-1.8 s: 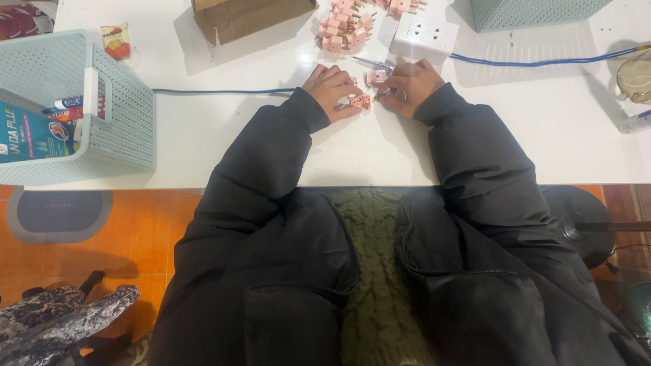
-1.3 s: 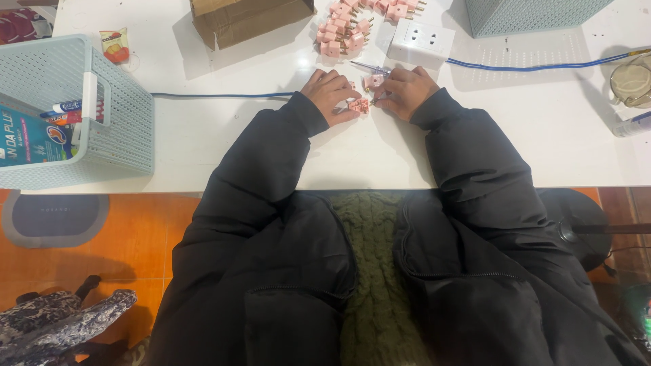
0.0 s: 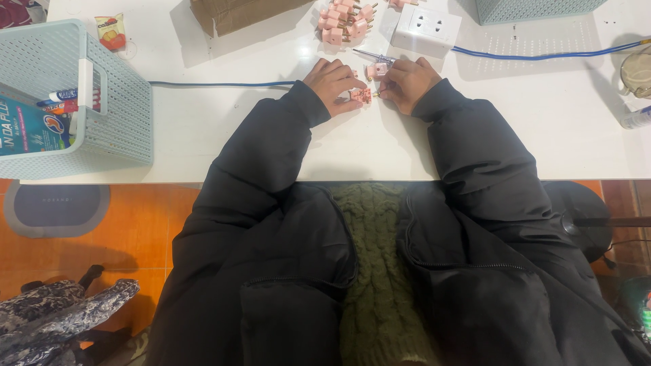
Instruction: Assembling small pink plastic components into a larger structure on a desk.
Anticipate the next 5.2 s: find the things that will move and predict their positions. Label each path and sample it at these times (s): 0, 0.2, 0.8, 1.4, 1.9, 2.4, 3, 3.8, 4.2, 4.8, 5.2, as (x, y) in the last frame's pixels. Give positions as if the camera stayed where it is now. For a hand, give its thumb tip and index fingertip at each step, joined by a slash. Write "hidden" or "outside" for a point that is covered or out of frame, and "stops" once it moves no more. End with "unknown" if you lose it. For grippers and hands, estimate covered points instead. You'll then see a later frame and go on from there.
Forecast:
small brass plug pin: (375, 94) (377, 95) (371, 79) (367, 71) (361, 58) (370, 49) (368, 55) stops
left hand: (361, 104)/(362, 89) (361, 104)/(362, 89) (370, 95)/(367, 88) (371, 76)/(359, 83) (357, 62)/(353, 76) (365, 49)/(368, 60) (362, 54)/(367, 57) (360, 52)/(366, 52) stops
right hand: (384, 92)/(384, 90) (385, 91)/(383, 89) (382, 76)/(381, 76) (374, 69)/(373, 70) (365, 61)/(366, 64) (371, 50)/(374, 52) (369, 58)/(373, 61) stops

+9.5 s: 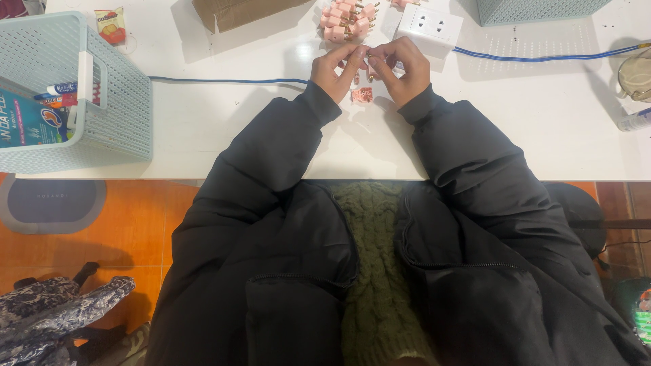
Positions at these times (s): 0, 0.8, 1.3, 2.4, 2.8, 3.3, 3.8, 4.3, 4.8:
small brass plug pin: (367, 51) (367, 51) (367, 51) (367, 50) (378, 48) (382, 66) (372, 72) (382, 79) (379, 76)
left hand: (360, 51)/(369, 52) (360, 51)/(369, 51) (360, 51)/(369, 51) (364, 55)/(369, 53) (359, 49)/(360, 53) (360, 63)/(363, 59) (375, 81)/(367, 64) (367, 111)/(365, 83) (368, 108)/(367, 81)
right hand: (372, 57)/(374, 59) (372, 57)/(374, 59) (372, 57)/(374, 60) (373, 55)/(374, 55) (383, 50)/(384, 52) (385, 67)/(384, 66) (377, 73)/(375, 70) (384, 80)/(383, 79) (386, 74)/(383, 74)

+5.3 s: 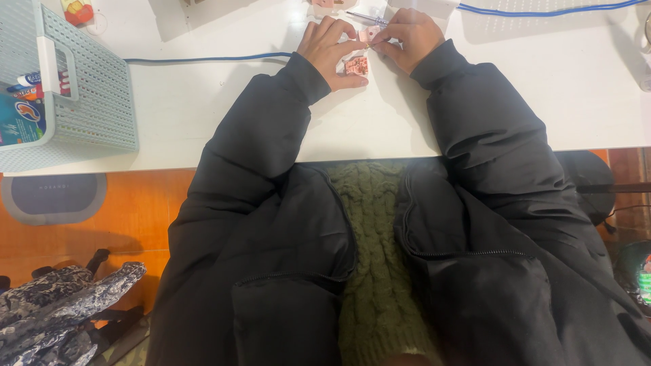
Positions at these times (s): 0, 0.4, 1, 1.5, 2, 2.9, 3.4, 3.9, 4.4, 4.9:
small brass plug pin: (369, 44) (366, 45) (365, 47) (364, 59) (367, 59) (366, 55) (364, 52) (363, 60) (363, 54) (362, 49)
left hand: (365, 82)/(366, 49) (365, 72)/(364, 51) (360, 47)/(358, 47) (363, 54)/(359, 58) (364, 74)/(361, 62) (364, 71)/(362, 56) (363, 55)/(364, 48) (363, 66)/(360, 54) (357, 69)/(360, 52) (352, 52)/(363, 46)
right hand: (375, 43)/(374, 43) (371, 46)/(370, 45) (367, 49)/(367, 46) (368, 57)/(365, 58) (371, 57)/(369, 60) (364, 57)/(372, 54) (362, 59)/(373, 51) (365, 61)/(372, 55) (362, 60)/(362, 59) (364, 50)/(362, 52)

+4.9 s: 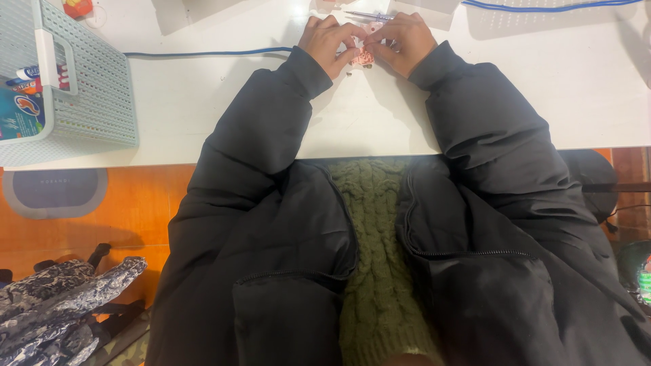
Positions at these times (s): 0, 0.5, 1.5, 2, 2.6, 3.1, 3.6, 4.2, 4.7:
left hand: (355, 46)/(366, 40) (346, 46)/(359, 40) (368, 43)/(362, 49) (367, 33)/(367, 39) (360, 26)/(362, 37) (355, 68)/(353, 41) (352, 61)/(354, 44) stops
right hand: (367, 45)/(366, 47) (352, 71)/(351, 67) (368, 32)/(365, 40) (369, 26)/(367, 33) (369, 24)/(367, 25) (366, 45)/(369, 45) (362, 49)/(367, 49) (359, 50)/(369, 47) (358, 50)/(375, 49)

